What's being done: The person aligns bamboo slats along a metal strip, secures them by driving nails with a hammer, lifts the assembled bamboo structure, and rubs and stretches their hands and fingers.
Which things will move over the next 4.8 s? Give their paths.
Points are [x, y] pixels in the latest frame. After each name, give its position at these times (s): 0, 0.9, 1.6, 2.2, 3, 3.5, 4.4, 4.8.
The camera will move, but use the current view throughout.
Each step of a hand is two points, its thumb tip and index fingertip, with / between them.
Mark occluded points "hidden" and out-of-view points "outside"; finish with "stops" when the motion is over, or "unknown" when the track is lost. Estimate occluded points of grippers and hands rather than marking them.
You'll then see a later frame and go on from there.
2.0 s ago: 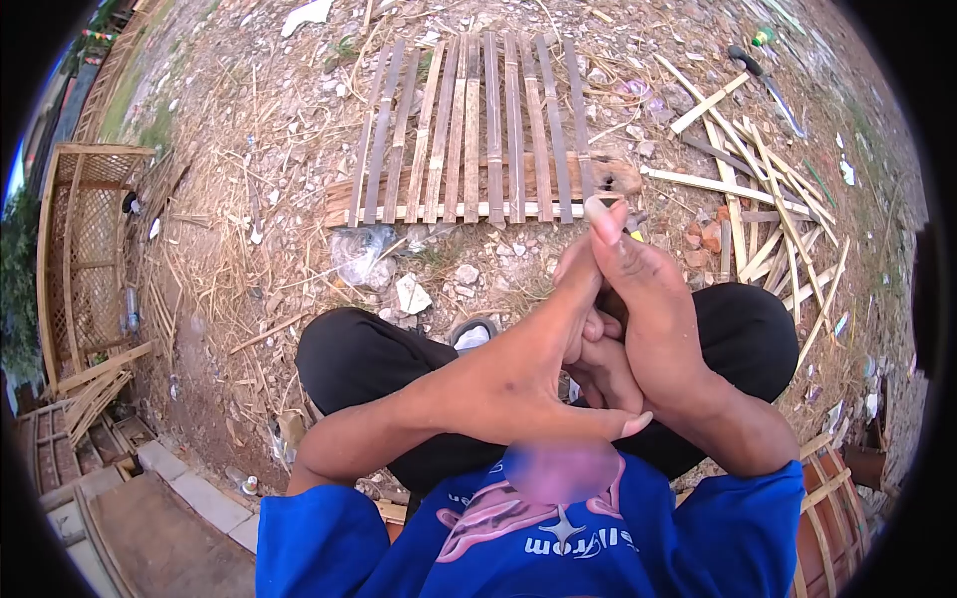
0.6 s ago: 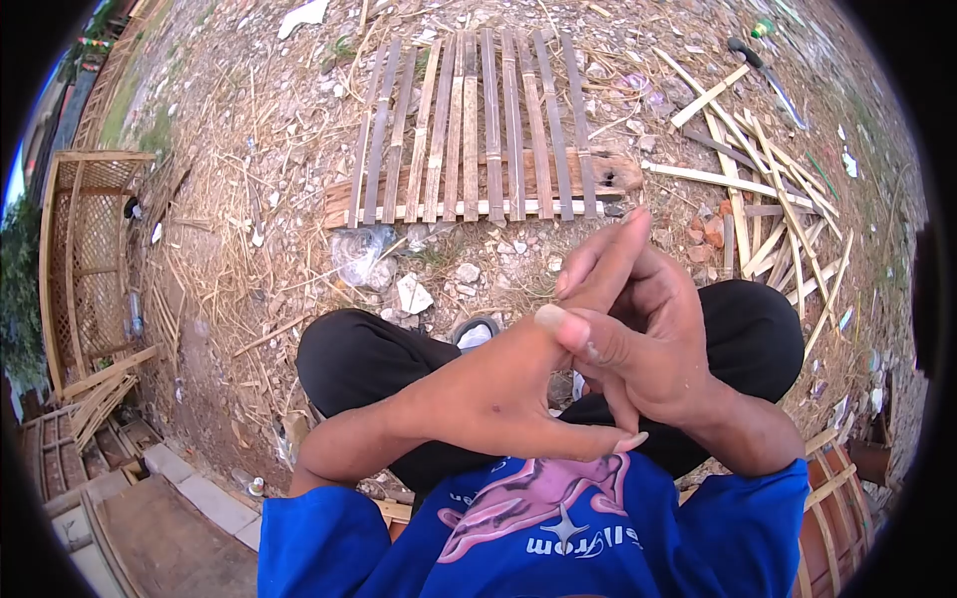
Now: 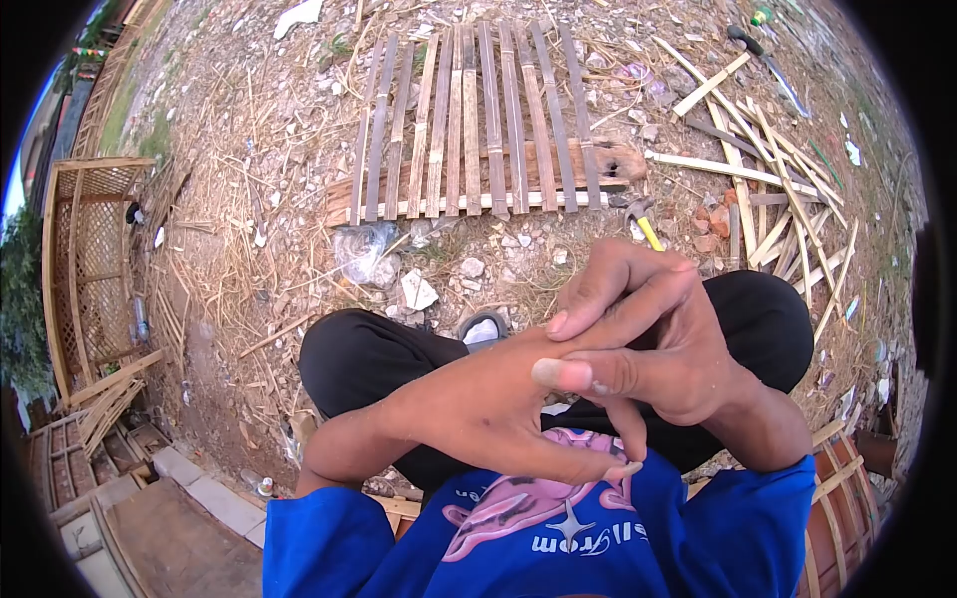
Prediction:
left hand: [616, 465]/[667, 263] [609, 461]/[660, 250] [604, 476]/[650, 259] [621, 435]/[634, 393] [584, 460]/[648, 323] [577, 498]/[638, 431] [601, 468]/[659, 342] [603, 362]/[633, 334]
right hand: [556, 385]/[572, 330] [579, 396]/[555, 308] [559, 412]/[552, 319] [548, 394]/[566, 348] [549, 427]/[553, 335] [555, 413]/[563, 349] [541, 393]/[565, 328] [537, 356]/[564, 294]

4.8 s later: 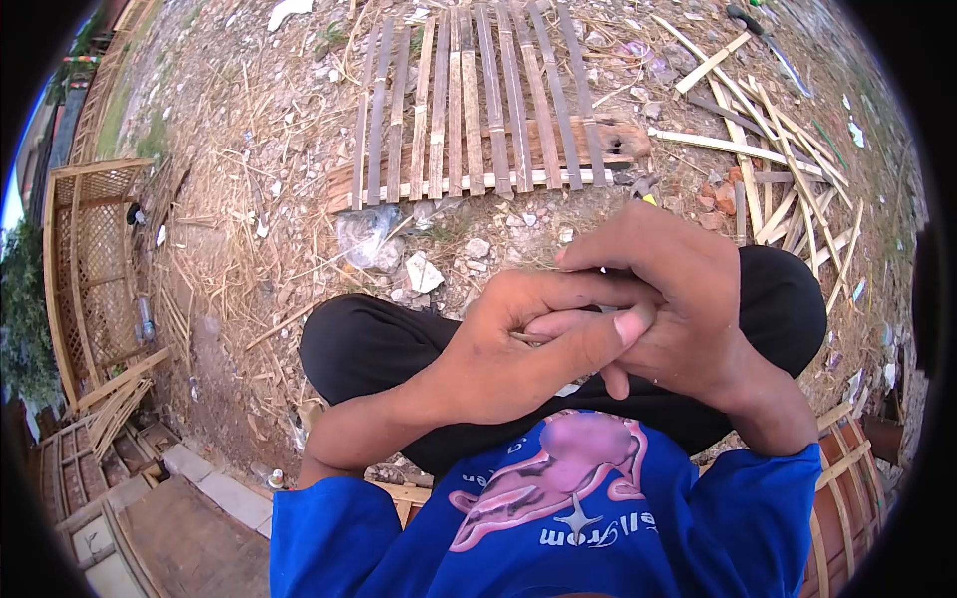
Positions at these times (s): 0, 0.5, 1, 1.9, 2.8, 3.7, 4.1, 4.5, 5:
left hand: [620, 332]/[649, 303] [586, 306]/[651, 292] [581, 327]/[654, 287] [634, 395]/[647, 336] [636, 369]/[646, 327] [586, 314]/[633, 296] [597, 328]/[641, 297] [561, 305]/[625, 289] [571, 330]/[621, 283]
right hand: [550, 327]/[577, 260] [567, 333]/[580, 256] [560, 340]/[573, 265] [554, 349]/[596, 263] [579, 326]/[627, 263] [570, 313]/[618, 245] [572, 311]/[619, 246] [562, 321]/[609, 248] [562, 315]/[607, 245]

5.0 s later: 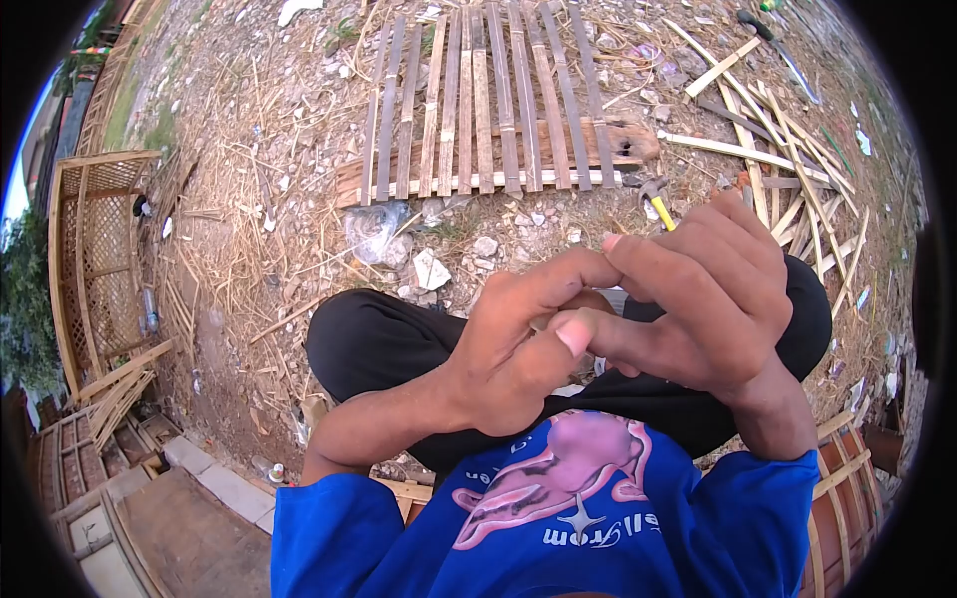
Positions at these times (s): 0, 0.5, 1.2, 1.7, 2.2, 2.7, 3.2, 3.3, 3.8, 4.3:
left hand: [584, 325]/[633, 281] [601, 346]/[645, 271] [636, 378]/[649, 332] [630, 373]/[642, 339] [631, 374]/[640, 347] [633, 381]/[656, 341] [632, 389]/[661, 346] [636, 390]/[660, 347] [630, 407]/[688, 345] [629, 396]/[684, 314]
right hand: [575, 311]/[622, 241] [572, 332]/[611, 235] [570, 339]/[609, 245] [595, 311]/[604, 257] [595, 308]/[602, 259] [586, 342]/[595, 251] [579, 363]/[607, 155] [581, 362]/[639, 113] [561, 385]/[615, 122] [589, 441]/[667, 86]

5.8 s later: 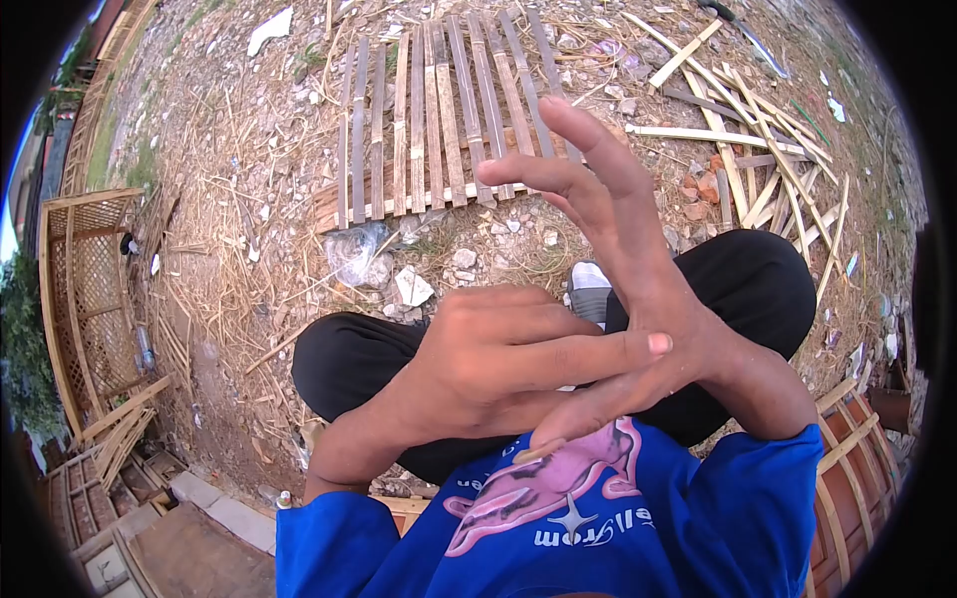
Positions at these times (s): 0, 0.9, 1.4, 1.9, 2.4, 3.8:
left hand: [593, 396]/[654, 338] [593, 397]/[637, 355] [595, 383]/[605, 305] [595, 401]/[593, 353] [597, 417]/[590, 374] [599, 401]/[615, 340]
right hand: [543, 443]/[544, 115] [537, 443]/[544, 113] [528, 372]/[502, 282] [527, 373]/[503, 297] [520, 384]/[504, 309] [522, 356]/[520, 317]

